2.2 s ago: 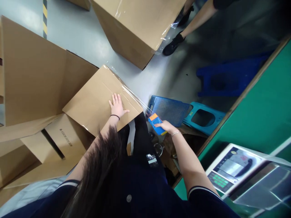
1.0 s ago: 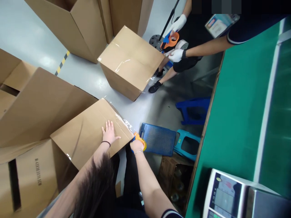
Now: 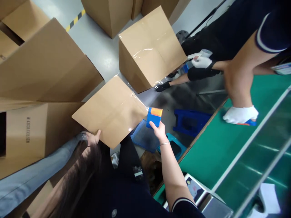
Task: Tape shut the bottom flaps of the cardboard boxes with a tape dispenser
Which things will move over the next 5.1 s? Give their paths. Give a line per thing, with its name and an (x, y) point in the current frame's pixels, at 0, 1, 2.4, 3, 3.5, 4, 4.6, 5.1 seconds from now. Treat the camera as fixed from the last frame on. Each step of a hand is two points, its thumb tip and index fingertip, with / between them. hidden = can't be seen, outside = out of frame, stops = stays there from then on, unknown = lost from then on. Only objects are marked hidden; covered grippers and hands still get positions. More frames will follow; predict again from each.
blue and orange tape dispenser: (154, 117) (108, 145) (98, 145) (127, 162) (124, 155) (133, 143) (175, 151) (201, 161)
brown cardboard box: (111, 111) (106, 113) (114, 108) (114, 111) (112, 110) (100, 117) (107, 117) (115, 117)
left hand: (100, 128)/(89, 125) (84, 127)/(82, 127) (102, 126)/(99, 110) (100, 127)/(98, 110) (114, 143)/(116, 130) (115, 147)/(119, 133) (104, 136)/(104, 125) (102, 131)/(102, 121)
right hand: (150, 122)/(151, 124) (107, 151)/(109, 149) (95, 148)/(98, 147) (125, 165)/(127, 164) (118, 155)/(120, 155) (131, 143)/(133, 144) (169, 158)/(175, 152) (195, 161)/(203, 162)

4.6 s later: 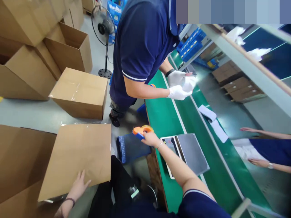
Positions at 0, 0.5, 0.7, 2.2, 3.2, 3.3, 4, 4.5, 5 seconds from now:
blue and orange tape dispenser: (142, 133) (163, 125) (159, 125) hidden hidden hidden hidden hidden hidden
brown cardboard box: (80, 159) (87, 151) (85, 151) (85, 142) (86, 146) (86, 147) (92, 141) (76, 160) (78, 161)
left hand: (90, 178)/(83, 170) (83, 174)/(78, 167) (81, 169)/(77, 160) (96, 134)/(92, 126) (68, 126)/(66, 126) (69, 127)/(69, 126) unknown
right hand: (142, 140)/(144, 134) (162, 129)/(165, 125) (148, 130)/(151, 123) unknown

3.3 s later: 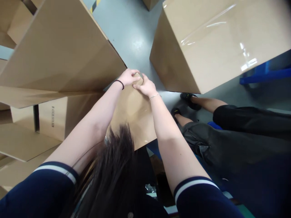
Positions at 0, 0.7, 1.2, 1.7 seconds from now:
brown cardboard box: (132, 115) (134, 112) (111, 123) (111, 123)
right hand: (134, 86)/(142, 73) (136, 88)/(145, 74) (96, 128)/(90, 115) (95, 120)/(91, 109)

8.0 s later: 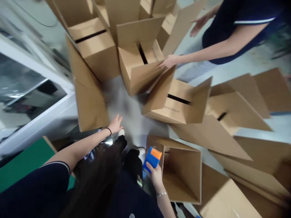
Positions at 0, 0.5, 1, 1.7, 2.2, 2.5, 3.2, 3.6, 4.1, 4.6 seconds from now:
blue and orange tape dispenser: hidden (157, 164) (194, 156) (167, 137) (166, 106) (177, 120) (175, 129) (141, 134) (141, 135) (143, 134)
brown cardboard box: (177, 102) (176, 100) (157, 123) (151, 125) (145, 126) (147, 129) (148, 127) (146, 125) stops
left hand: (122, 126)/(121, 116) (162, 109)/(160, 101) (126, 125)/(126, 118) (141, 146)/(143, 138) (138, 148)/(137, 142) (134, 138)/(135, 135) (130, 128)/(129, 123) (133, 129)/(132, 126) (135, 131)/(135, 132) (120, 128)/(120, 129)

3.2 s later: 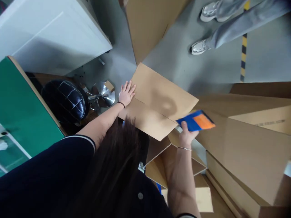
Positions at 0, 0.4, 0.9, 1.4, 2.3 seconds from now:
blue and orange tape dispenser: (196, 122) (144, 107) (143, 108) (147, 108) (145, 106)
brown cardboard box: (157, 102) (157, 98) (156, 97) (156, 97) (151, 96)
left hand: (134, 93)/(135, 86) (137, 96)/(138, 91) (136, 100)/(136, 101) (120, 88)/(120, 89) (125, 90)/(132, 90)
right hand: (182, 120)/(185, 118) (144, 116)/(142, 111) (144, 116)/(143, 112) (146, 114)/(147, 111) (143, 111)/(147, 110)

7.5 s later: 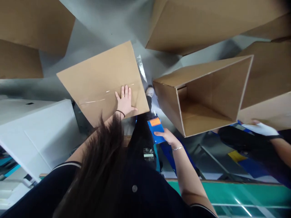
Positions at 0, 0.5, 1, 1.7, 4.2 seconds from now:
blue and orange tape dispenser: (157, 130) (150, 117) (164, 118) (123, 114) (132, 126)
brown cardboard box: (105, 85) (106, 84) (103, 88) (104, 89) (112, 83)
left hand: (137, 108)/(130, 88) (139, 107)/(130, 86) (133, 98)/(129, 86) (116, 96)/(117, 96) (128, 116)/(128, 105)
right hand: (154, 132)/(153, 128) (143, 114)/(147, 116) (158, 122)/(163, 126) (120, 121)/(122, 117) (128, 124)/(130, 124)

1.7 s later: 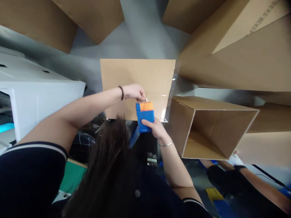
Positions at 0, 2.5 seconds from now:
blue and orange tape dispenser: (145, 116) (137, 130)
left hand: (145, 99)/(145, 99) (139, 119)/(143, 109)
right hand: (143, 122)/(141, 118) (134, 126)/(135, 127)

